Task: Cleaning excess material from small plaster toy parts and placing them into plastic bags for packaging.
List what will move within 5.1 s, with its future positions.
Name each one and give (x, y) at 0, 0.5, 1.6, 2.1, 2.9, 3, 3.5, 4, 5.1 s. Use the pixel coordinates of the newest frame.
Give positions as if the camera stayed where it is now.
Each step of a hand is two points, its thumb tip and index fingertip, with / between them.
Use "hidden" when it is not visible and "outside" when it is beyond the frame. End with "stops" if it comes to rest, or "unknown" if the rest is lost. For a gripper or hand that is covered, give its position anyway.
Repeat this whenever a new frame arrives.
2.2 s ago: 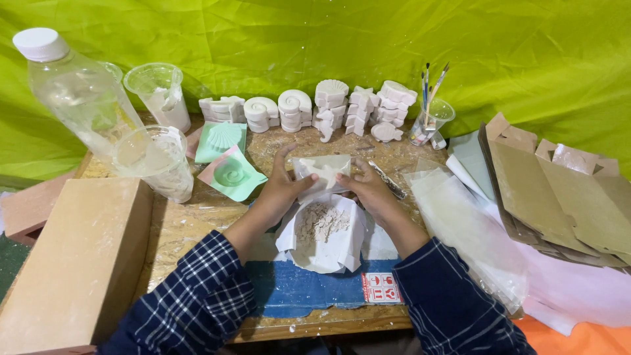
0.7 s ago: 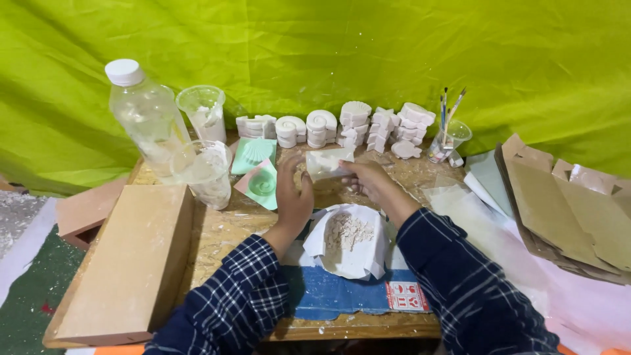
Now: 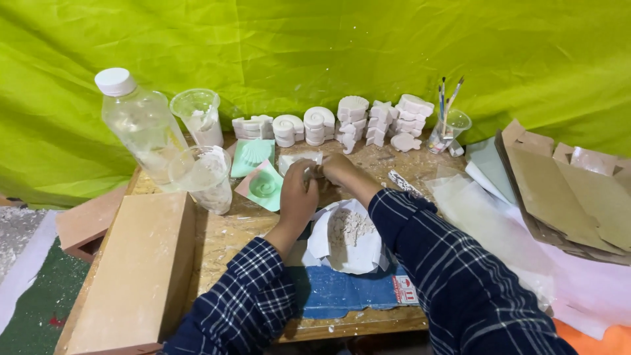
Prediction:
plaster spiral shell: (288, 124) (288, 124) (283, 125) (315, 116) (384, 209) (382, 213) (348, 190) (344, 192) (340, 190)
plaster-covered utility knife: (405, 184) (405, 184) (405, 184) (405, 184) (405, 184) (405, 184) (397, 177) (395, 174) (384, 206)
left hand: (310, 180)/(314, 164) (321, 189)/(324, 176) (313, 176)/(323, 175) (313, 175)/(326, 175) (394, 233)/(385, 178) (391, 237)/(381, 188) (354, 191)/(346, 175) (346, 211)/(332, 169) (347, 204)/(327, 169)
right hand: (317, 172)/(317, 175) (362, 168)/(359, 161) (281, 137)/(276, 110) (315, 110)/(306, 101) (384, 209)/(379, 191) (383, 218)/(377, 201) (405, 179)/(407, 165) (391, 180)/(389, 174) (379, 206)/(373, 202)

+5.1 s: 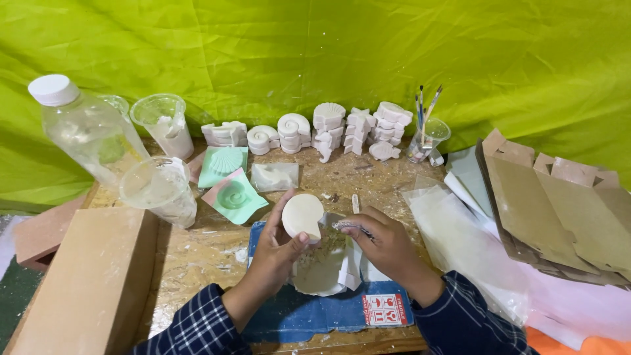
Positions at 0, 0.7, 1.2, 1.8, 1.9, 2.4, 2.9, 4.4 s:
plaster spiral shell: (303, 217) (307, 224) (316, 229) (316, 230) (318, 231) (315, 232) (315, 232) (324, 246)
plaster-covered utility knife: (355, 229) (353, 226) (354, 222) (340, 235) (343, 226) (341, 234) (331, 250) (341, 236)
left hand: (307, 235)/(293, 191) (308, 245)/(302, 198) (317, 247)/(308, 199) (320, 254)/(312, 201) (322, 255)/(312, 203) (319, 255)/(310, 200) (318, 256)/(313, 203) (325, 274)/(324, 220)
right hand: (347, 232)/(341, 226) (345, 231)/(342, 223) (353, 228)/(346, 205) (346, 245)/(341, 229) (350, 236)/(344, 217) (346, 244)/(341, 227) (341, 259)/(333, 243) (350, 248)/(346, 227)

